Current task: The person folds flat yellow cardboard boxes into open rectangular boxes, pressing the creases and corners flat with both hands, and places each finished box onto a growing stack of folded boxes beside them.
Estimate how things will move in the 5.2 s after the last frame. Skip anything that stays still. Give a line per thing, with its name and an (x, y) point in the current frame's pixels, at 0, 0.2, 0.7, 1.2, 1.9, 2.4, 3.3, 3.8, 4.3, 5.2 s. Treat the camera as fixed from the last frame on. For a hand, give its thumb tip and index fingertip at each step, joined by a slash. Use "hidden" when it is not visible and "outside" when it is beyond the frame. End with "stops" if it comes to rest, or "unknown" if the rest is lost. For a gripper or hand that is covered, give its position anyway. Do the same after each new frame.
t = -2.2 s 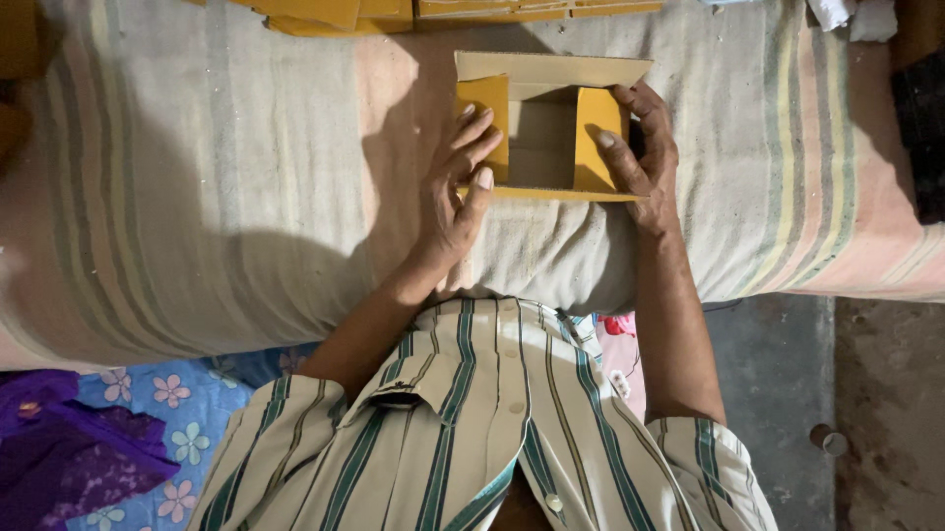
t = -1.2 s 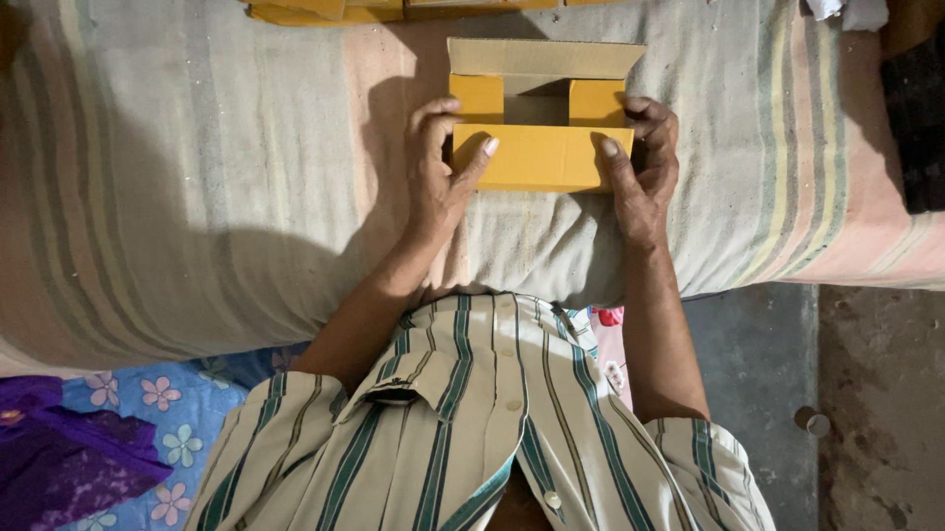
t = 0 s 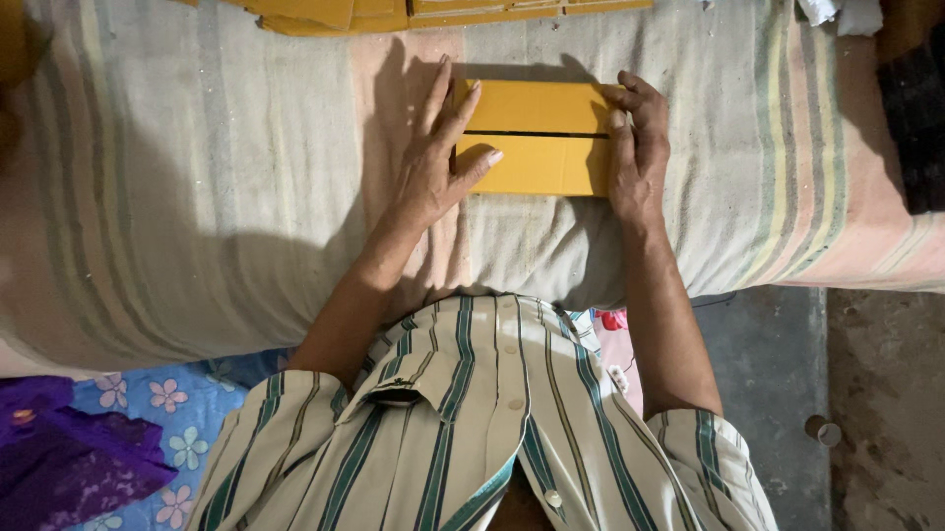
left hand: (499, 158)/(473, 87) (497, 165)/(462, 86) (392, 157)/(367, 73) (413, 153)/(401, 74) (557, 89)/(549, 93) (543, 83)/(530, 101) (494, 68)/(491, 52) (520, 80)/(508, 67) (512, 77)/(501, 82) (523, 62)/(514, 52)
right hand: (619, 114)/(610, 90) (589, 124)/(615, 76) (406, 140)/(428, 77) (502, 124)/(537, 62) (583, 115)/(602, 78) (591, 115)/(609, 73) (507, 89)/(515, 73) (560, 101)/(581, 68) (582, 86)/(593, 71) (508, 89)/(524, 85)

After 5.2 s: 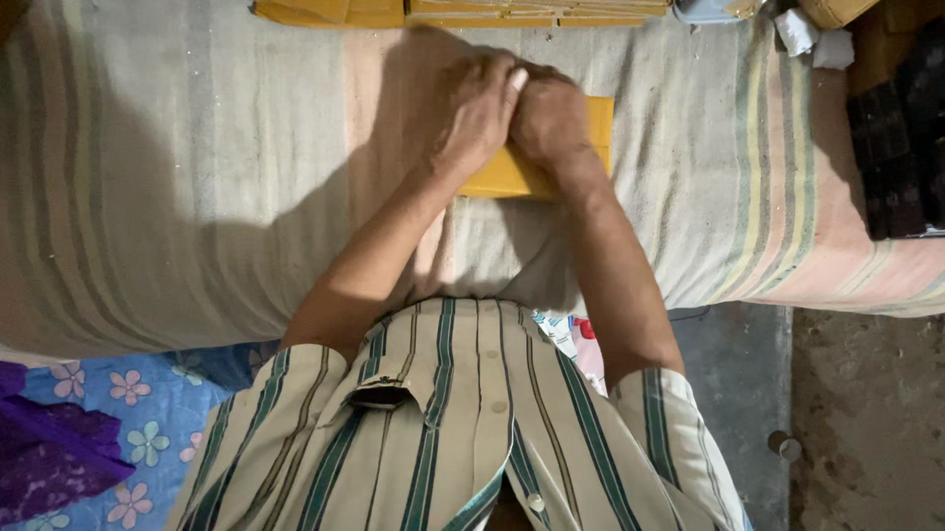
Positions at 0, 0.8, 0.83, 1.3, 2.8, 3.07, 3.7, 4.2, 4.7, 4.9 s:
left hand: (515, 72)/(507, 61) (493, 218)/(509, 123) (492, 214)/(509, 117) (503, 211)/(505, 112) (485, 166)/(476, 108) (501, 131)/(487, 78) (462, 104)/(430, 52) (468, 103)/(440, 45) (471, 95)/(437, 36) (513, 101)/(479, 42)
right hand: (499, 97)/(515, 94) (480, 207)/(522, 115) (479, 203)/(521, 110) (531, 203)/(571, 106) (543, 182)/(582, 122) (537, 150)/(573, 96) (572, 117)/(616, 74) (583, 114)/(630, 70) (589, 111)/(638, 69) (531, 109)/(575, 61)

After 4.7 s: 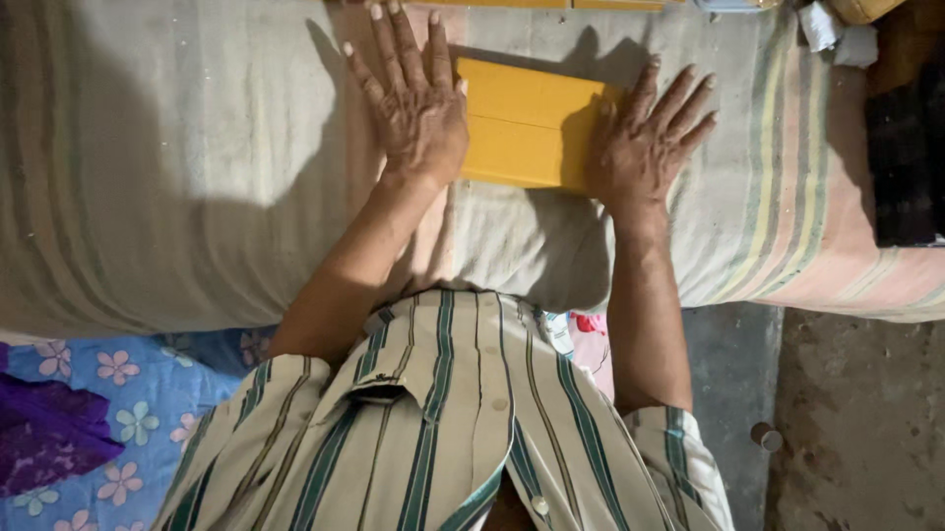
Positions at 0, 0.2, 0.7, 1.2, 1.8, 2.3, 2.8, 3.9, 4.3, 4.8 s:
left hand: (476, 78)/(441, 12) (519, 86)/(486, 21) (523, 95)/(497, 26) (509, 92)/(512, 57) (507, 147)/(511, 80) (470, 171)/(496, 96) (516, 103)/(503, 60) (504, 44)/(489, 49) (526, 48)/(510, 53) (513, 50)/(493, 55)
right hand: (599, 100)/(652, 57) (538, 96)/(586, 46) (544, 97)/(587, 50) (530, 91)/(535, 61) (569, 123)/(619, 68) (530, 174)/(548, 98) (549, 123)/(581, 66) (587, 67)/(597, 69) (556, 63)/(569, 55) (581, 75)/(599, 50)

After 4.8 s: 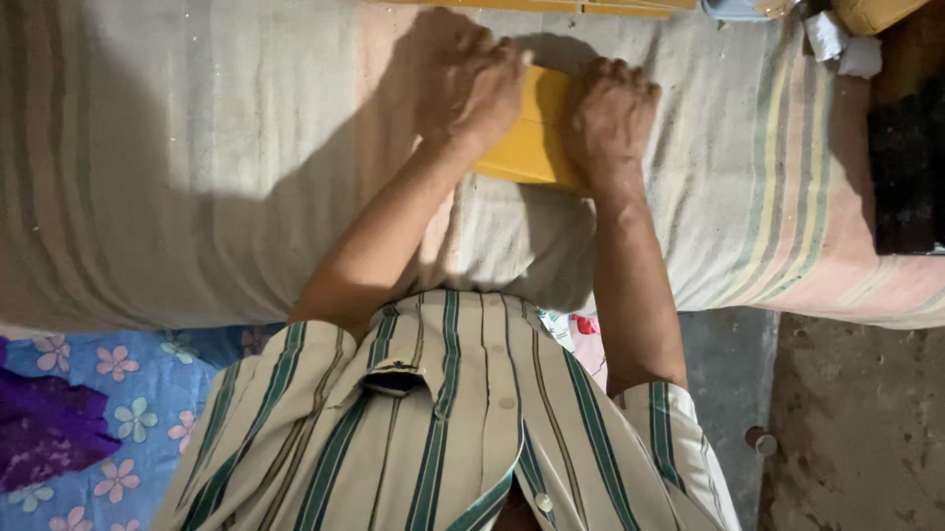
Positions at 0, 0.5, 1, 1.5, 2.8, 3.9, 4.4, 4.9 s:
yellow cardboard box: (549, 125) (554, 127) (550, 125) (549, 115) (529, 152) (550, 145) outside hidden
left hand: (519, 57)/(499, 60) (513, 72)/(502, 51) (497, 175)/(504, 107) (533, 124)/(510, 63) (510, 108)/(492, 96) (502, 135)/(468, 74) outside outside
right hand: (585, 82)/(603, 58) (603, 91)/(623, 79) (495, 183)/(533, 101) (564, 133)/(624, 89) (549, 123)/(567, 96) (620, 181)/(642, 131) (571, 187)/(608, 138) (555, 193)/(598, 140)

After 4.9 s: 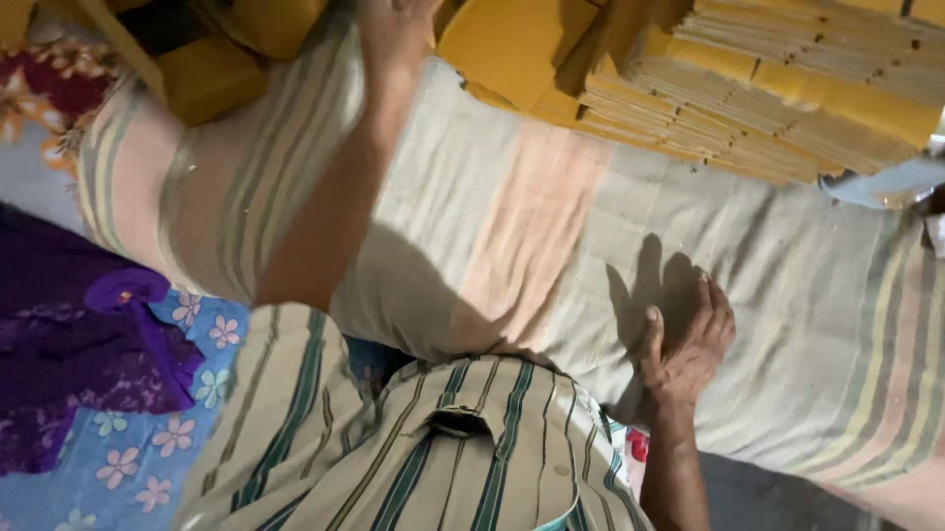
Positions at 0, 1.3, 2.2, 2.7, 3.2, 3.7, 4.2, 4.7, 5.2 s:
yellow cardboard box: hidden hidden (625, 260) (684, 235) (669, 269) (675, 260) (688, 252) (694, 243) (693, 252)
left hand: outside (458, 5)/outside (476, 195)/(486, 188) (568, 183)/(569, 173) (539, 220)/(548, 214) (536, 246)/(567, 230) (599, 217)/(585, 167) (615, 305)/(612, 185) (600, 296)/(599, 155)
right hand: (652, 309)/(703, 275) (646, 307)/(696, 278) (697, 307)/(723, 290) (767, 296)/(772, 290) (791, 332)/(778, 310) (778, 343)/(775, 289) (788, 336)/(786, 275) (831, 284)/(789, 236) (790, 345)/(819, 257)

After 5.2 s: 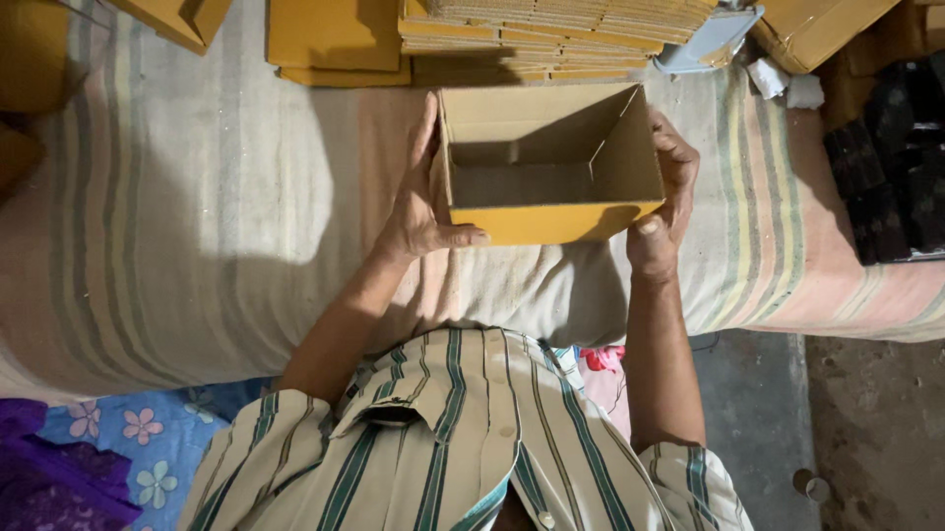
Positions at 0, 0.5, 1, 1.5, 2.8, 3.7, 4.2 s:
left hand: (481, 240)/(430, 100) (546, 164)/(526, 115) (552, 211)/(520, 111) (456, 205)/(427, 123) (461, 228)/(425, 154) (481, 218)/(486, 178) (474, 203)/(477, 196)
right hand: (651, 222)/(655, 133) (698, 187)/(670, 140) (653, 219)/(587, 177) (629, 217)/(599, 180) (585, 183)/(607, 108) (671, 167)/(605, 122) (615, 198)/(604, 203)

